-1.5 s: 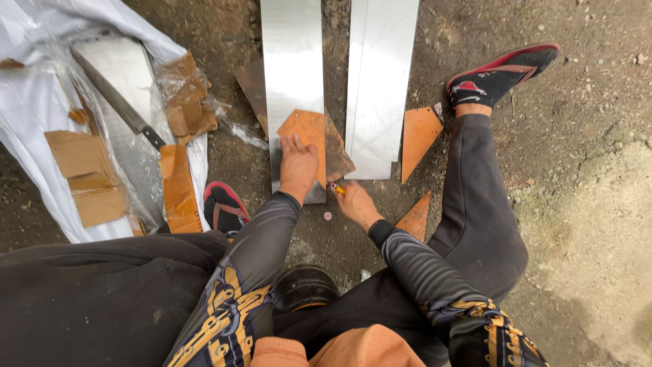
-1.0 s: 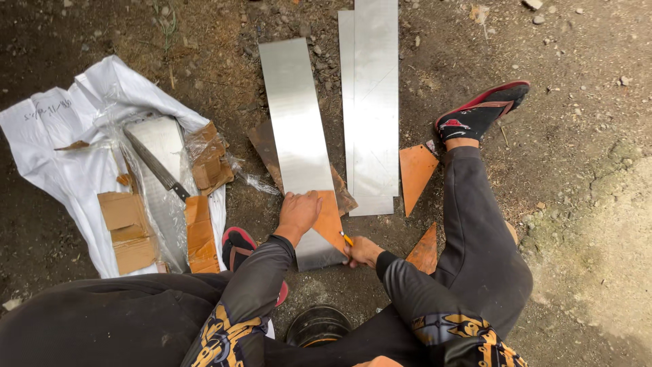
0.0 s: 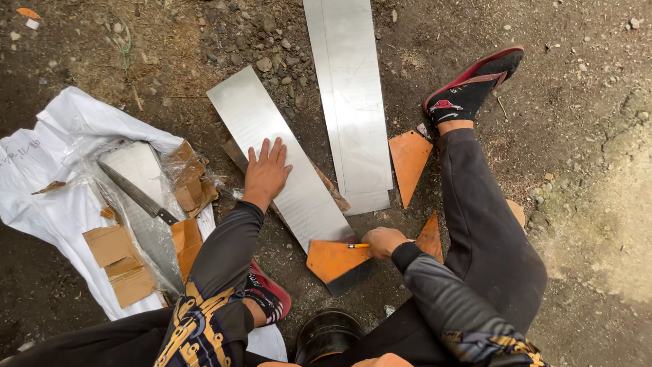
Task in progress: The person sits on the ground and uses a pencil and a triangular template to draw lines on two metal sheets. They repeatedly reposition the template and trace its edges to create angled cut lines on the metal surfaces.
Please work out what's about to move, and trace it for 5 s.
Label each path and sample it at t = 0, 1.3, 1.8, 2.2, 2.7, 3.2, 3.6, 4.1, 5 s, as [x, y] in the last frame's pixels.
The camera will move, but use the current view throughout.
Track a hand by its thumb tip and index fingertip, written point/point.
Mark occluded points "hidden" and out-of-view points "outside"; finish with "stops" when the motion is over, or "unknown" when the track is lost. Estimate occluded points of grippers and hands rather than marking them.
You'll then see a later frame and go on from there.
long shiny metal sheet: [287, 175] [296, 161] [301, 157] [313, 149] [294, 126] [273, 119] [278, 119] [279, 130] [272, 127]
yellow pencil: [359, 246] [408, 195] [403, 195] [401, 189] [394, 199] [401, 150] [412, 163] [412, 145] [314, 212]
orange pointed template: [334, 259] [387, 220] [392, 225] [389, 219] [384, 234] [368, 186] stops
larger orange pointed template: [409, 162] [409, 162] [409, 162] [409, 162] [409, 162] [409, 162] [411, 142] [402, 133] [302, 215]
left hand: [292, 166]/[285, 144] [241, 168]/[214, 155] [250, 162]/[222, 159] [252, 183]/[228, 191] [254, 183]/[236, 200] [265, 190]/[261, 209] [271, 209]/[267, 224] [288, 223]/[286, 234] [297, 238]/[296, 243]
right hand: [370, 253]/[364, 243] [416, 207]/[418, 199] [412, 205]/[416, 196] [409, 203]/[412, 196] [405, 211]/[405, 201] [397, 164]/[408, 157] [400, 170]/[422, 170] [402, 151]/[411, 152] [314, 221]/[319, 207]

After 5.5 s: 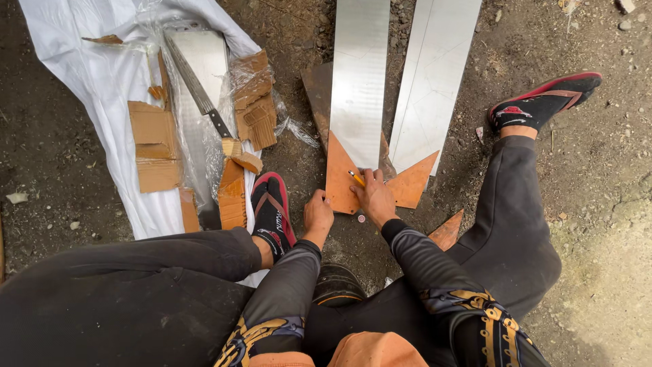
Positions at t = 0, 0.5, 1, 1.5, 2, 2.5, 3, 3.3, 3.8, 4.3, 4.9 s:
yellow pencil: [358, 178] [359, 169] [361, 167] stops
larger orange pointed template: [341, 178] [334, 163] stops
left hand: [328, 197]/[325, 194] [328, 194]/[324, 180] [330, 194]/[326, 179] stops
right hand: [352, 186]/[363, 171] [353, 176]/[363, 162] stops

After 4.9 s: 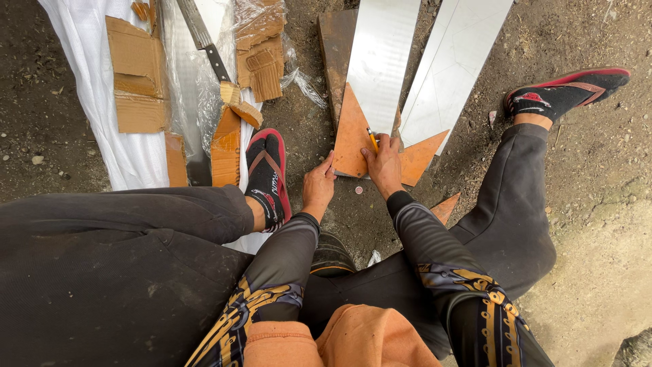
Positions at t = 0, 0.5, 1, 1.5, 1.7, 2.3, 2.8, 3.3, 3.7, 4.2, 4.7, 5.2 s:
yellow pencil: [373, 141] [374, 140] [372, 139] [373, 138] [372, 138] [371, 139] [410, 105] [367, 95] [362, 99] [387, 159] [392, 183] [385, 189]
left hand: [332, 168]/[333, 151] [332, 168]/[332, 152] [332, 169]/[332, 151] [332, 167]/[331, 150] [329, 163]/[321, 142] [351, 160]/[350, 110] [346, 136]/[344, 111] stops
right hand: [364, 149]/[377, 137] [364, 149]/[377, 137] [363, 149]/[377, 136] [362, 149]/[377, 137] [362, 150]/[376, 137] [361, 151]/[376, 137] [400, 109]/[390, 114] [368, 91]/[368, 93] [360, 99]/[361, 101] [385, 159]/[388, 158] [388, 186]/[396, 182] [379, 191]/[389, 188]

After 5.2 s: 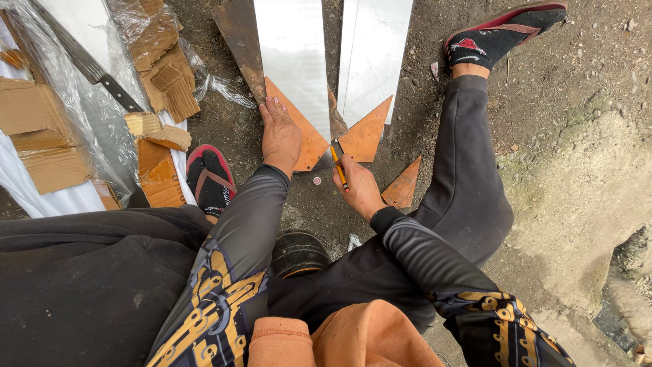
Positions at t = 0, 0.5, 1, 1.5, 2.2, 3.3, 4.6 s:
yellow pencil: [338, 167] [312, 192] [318, 190] [316, 191] [293, 198] [347, 170] [326, 153]
larger orange pointed template: [300, 131] [300, 131] [300, 130] [300, 129] [296, 125] [295, 95] [301, 109]
left hand: [290, 130]/[283, 104] [290, 129]/[282, 104] [291, 129]/[283, 104] [291, 126]/[282, 103] [292, 145]/[278, 99] [274, 110]/[271, 104] [310, 151]/[300, 113]
right hand: [334, 171]/[342, 166] [308, 198]/[315, 193] [313, 196]/[321, 192] [312, 198]/[318, 191] [291, 204]/[295, 201] [342, 130]/[328, 144] [314, 156]/[319, 159]

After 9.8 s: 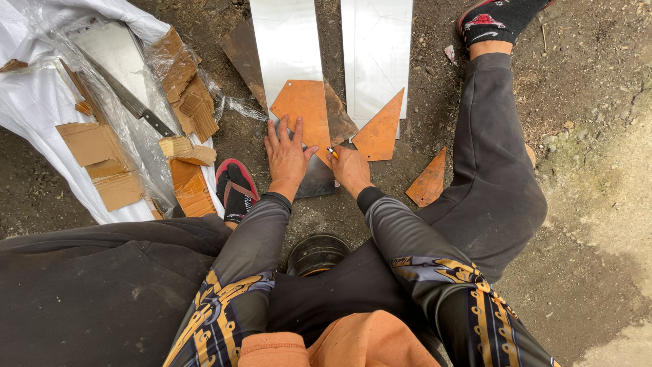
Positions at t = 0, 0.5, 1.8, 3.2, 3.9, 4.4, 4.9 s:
yellow pencil: [333, 153] [334, 153] [333, 153] [334, 152] [333, 152] [346, 137] [344, 108]
left hand: [317, 148]/[299, 118] [317, 149]/[299, 117] [317, 148]/[299, 118] [318, 148]/[300, 118] [318, 149]/[300, 118] [311, 143]/[297, 118] [305, 139]/[297, 120]
right hand: [329, 156]/[334, 156] [328, 156]/[335, 156] [328, 156]/[335, 154] [329, 156]/[335, 155] [329, 156]/[335, 155] [334, 141]/[338, 144] [357, 90]/[345, 109]

